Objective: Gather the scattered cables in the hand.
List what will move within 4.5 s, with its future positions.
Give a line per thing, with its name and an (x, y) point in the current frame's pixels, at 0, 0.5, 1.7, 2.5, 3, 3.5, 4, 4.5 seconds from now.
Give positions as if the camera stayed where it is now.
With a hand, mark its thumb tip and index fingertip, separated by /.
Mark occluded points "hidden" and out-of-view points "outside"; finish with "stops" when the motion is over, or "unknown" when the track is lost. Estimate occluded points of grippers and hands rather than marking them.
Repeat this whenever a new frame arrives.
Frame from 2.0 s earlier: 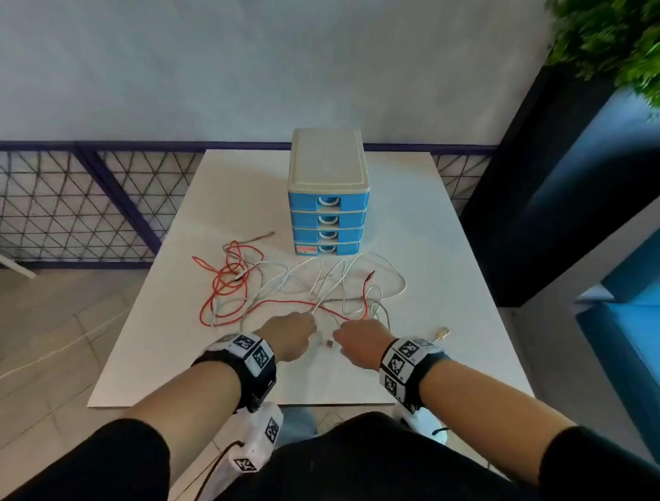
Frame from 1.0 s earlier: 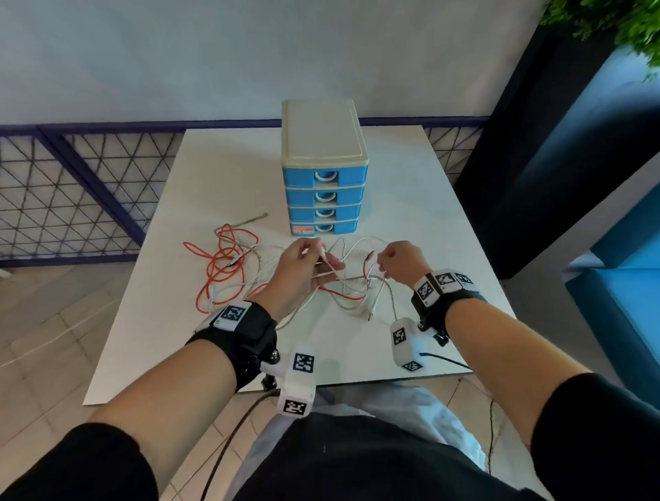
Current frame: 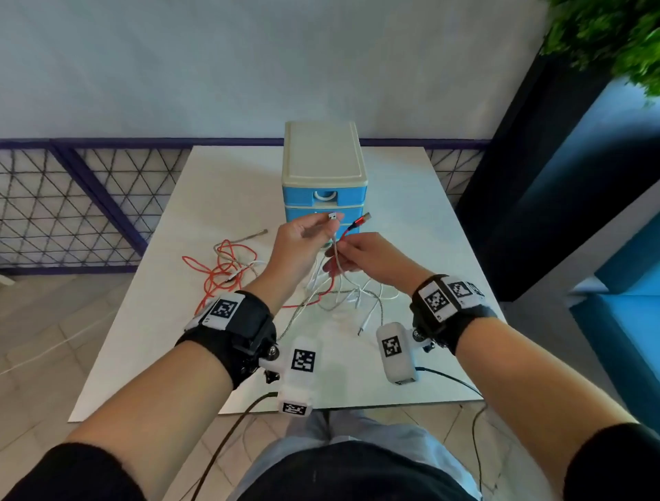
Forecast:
bunch of red, white and grey cables: (320, 277) (308, 268) (305, 272) (303, 277) (308, 266) (309, 269) (317, 282) (322, 284)
left hand: (337, 220)/(338, 212) (316, 193)/(322, 188) (303, 218)/(311, 210) (296, 199)/(306, 197) (315, 206)/(320, 198) (310, 198)/(315, 189) (313, 207)/(318, 207) (320, 217)/(326, 202)
right hand: (341, 244)/(330, 256) (328, 286)/(327, 277) (361, 227)/(365, 231) (330, 290)/(333, 280) (340, 194)/(335, 210) (309, 233)/(317, 223) (331, 254)/(330, 250) (410, 319)/(419, 316)

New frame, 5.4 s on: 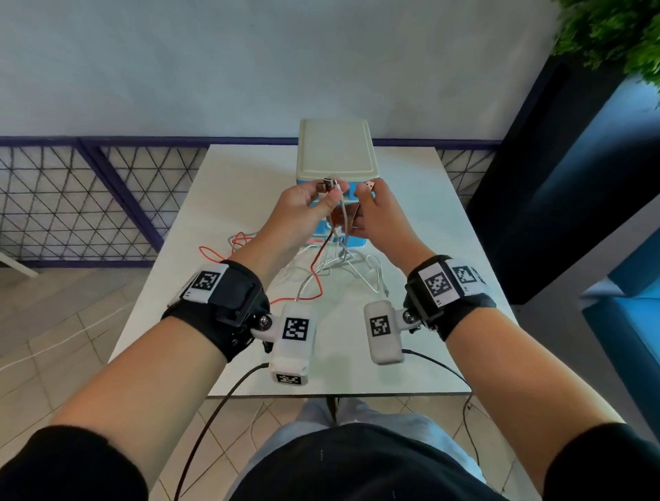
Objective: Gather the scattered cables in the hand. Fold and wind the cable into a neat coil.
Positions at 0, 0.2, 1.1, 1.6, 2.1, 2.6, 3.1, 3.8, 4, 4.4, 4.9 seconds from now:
bunch of red, white and grey cables: (330, 253) (327, 253) (341, 257) (333, 269) (333, 269) (335, 240) (323, 248) (329, 263) (331, 269) (328, 266) (334, 254)
left hand: (341, 187)/(351, 182) (333, 187)/(343, 179) (354, 229)/(357, 249) (343, 215)/(352, 227) (339, 218)/(352, 231) (334, 189)/(346, 190) (329, 181)/(345, 175) (352, 221)/(353, 240) (347, 225)/(353, 249) (347, 243)/(347, 258) (353, 254)/(332, 263)
right hand: (358, 184)/(350, 194) (346, 182)/(324, 190) (341, 186)/(329, 207) (377, 201)/(358, 217) (400, 294)/(401, 290) (361, 162)/(364, 171) (327, 156)/(326, 175) (333, 168)/(308, 196) (325, 187)/(309, 210) (350, 169)/(339, 189) (366, 171)/(357, 193)

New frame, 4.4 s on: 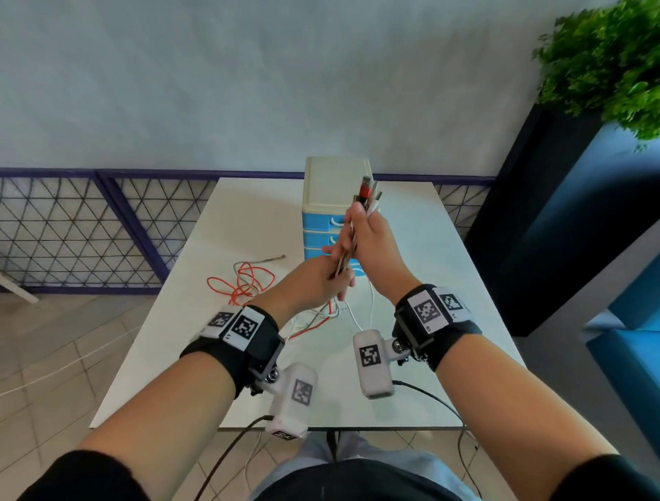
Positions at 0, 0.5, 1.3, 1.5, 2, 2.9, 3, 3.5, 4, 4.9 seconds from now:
bunch of red, white and grey cables: (332, 294) (338, 283) (350, 276) (370, 271) (375, 256) (379, 274) (382, 277) (366, 276) (358, 270) (362, 264)
left hand: (350, 273)/(351, 287) (356, 284)/(336, 292) (308, 320)/(291, 318) (352, 289)/(327, 244) (388, 253)/(384, 271) (338, 255)/(335, 273) (340, 253)/(337, 269) (347, 250)/(348, 259) (349, 258)/(335, 271) (348, 250)/(350, 271)
right hand: (354, 204)/(344, 222) (369, 207)/(361, 226) (431, 170)/(420, 186) (412, 180)/(401, 197) (395, 177)/(384, 200) (394, 194)/(381, 216) (385, 203)/(363, 226) (352, 235)/(334, 267) (341, 242)/(348, 272) (352, 210)/(351, 245)

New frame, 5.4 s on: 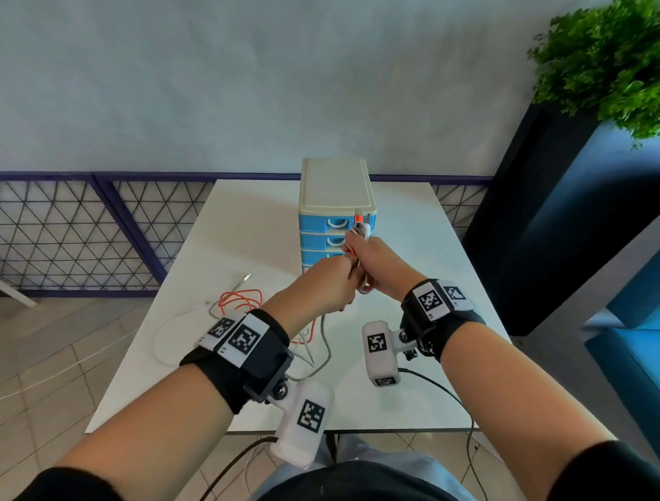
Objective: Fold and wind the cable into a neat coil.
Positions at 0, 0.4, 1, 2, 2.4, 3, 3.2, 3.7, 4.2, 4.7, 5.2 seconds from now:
bunch of red, white and grey cables: (361, 267) (365, 265) (361, 259) (360, 273) (375, 261) (373, 257) (383, 256) (387, 258) (371, 280) (362, 273) (355, 271)
left hand: (359, 268)/(357, 279) (356, 281)/(357, 262) (368, 285)/(363, 309) (299, 317)/(297, 321) (293, 320)/(279, 322) (367, 243)/(364, 295) (354, 262)/(347, 303) (351, 271)/(349, 275) (354, 270)/(348, 253) (349, 273)/(332, 284) (315, 245)/(312, 272)
right hand: (344, 237)/(343, 253) (341, 248)/(345, 253) (364, 218)/(346, 227) (405, 197)/(391, 210) (422, 181)/(408, 196) (386, 195)/(373, 210) (407, 192)/(392, 203) (370, 223)/(360, 235) (344, 269)/(338, 286) (337, 271)/(337, 285) (333, 270)/(331, 281)

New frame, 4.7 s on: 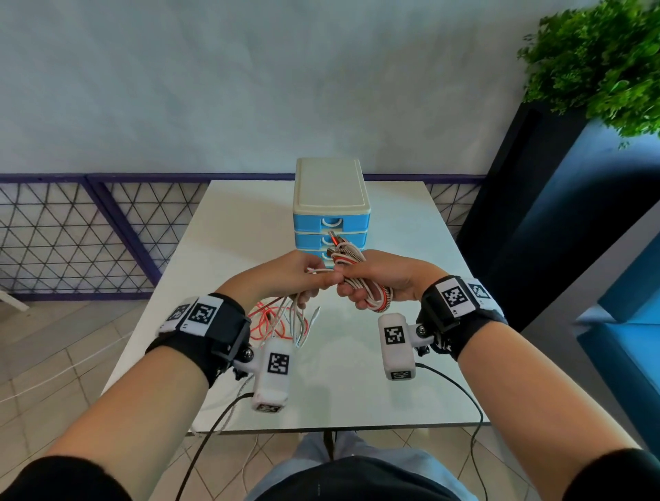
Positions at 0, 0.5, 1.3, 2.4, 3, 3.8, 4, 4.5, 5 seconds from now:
bunch of red, white and grey cables: (356, 271) (349, 269) (350, 251) (366, 211) (384, 202) (359, 217) (366, 221) (352, 246) (352, 237)
left hand: (343, 271)/(327, 283) (309, 244)/(307, 271) (314, 278)/(309, 294) (241, 249)/(244, 248) (252, 290)/(241, 321) (291, 209)/(300, 250) (306, 227)/(310, 248) (351, 228)/(357, 226) (357, 242)/(355, 253)
right hand: (331, 270)/(331, 283) (328, 269)/(326, 280) (348, 245)/(345, 254) (392, 215)/(382, 219) (414, 204)/(405, 202) (342, 200)/(341, 214) (352, 209)/(347, 223) (354, 194)/(316, 226) (332, 216)/(332, 230)

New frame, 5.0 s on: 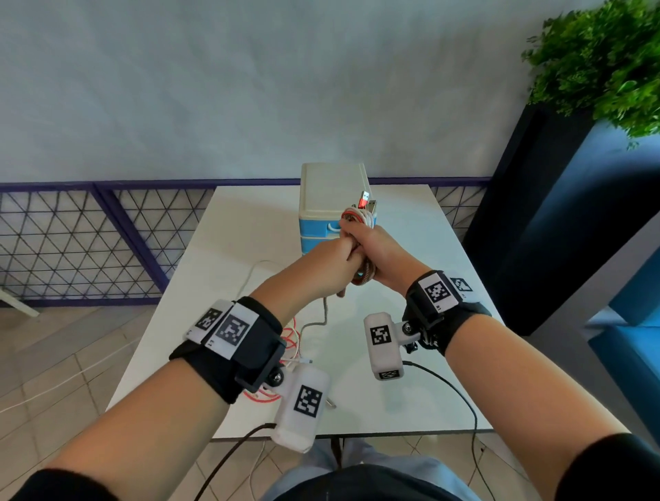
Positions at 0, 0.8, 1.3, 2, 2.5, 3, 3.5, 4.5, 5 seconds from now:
bunch of red, white and grey cables: (359, 243) (383, 249) (411, 237) (363, 262) (389, 260) (362, 274) (361, 267) (355, 259) (371, 261)
left hand: (365, 247)/(362, 259) (337, 313)/(325, 325) (267, 291)/(253, 297) (347, 249)/(369, 299) (328, 274)/(329, 296) (332, 252)/(333, 254) (321, 240)/(325, 262) (359, 275)/(349, 275) (333, 291)/(323, 326)
right hand: (339, 221)/(338, 236) (386, 184)/(384, 208) (431, 162)/(425, 188) (352, 203)/(356, 230) (389, 193)/(391, 217) (342, 240)/(328, 264) (335, 261)/(337, 265) (330, 255)/(339, 263) (373, 219)/(377, 230)

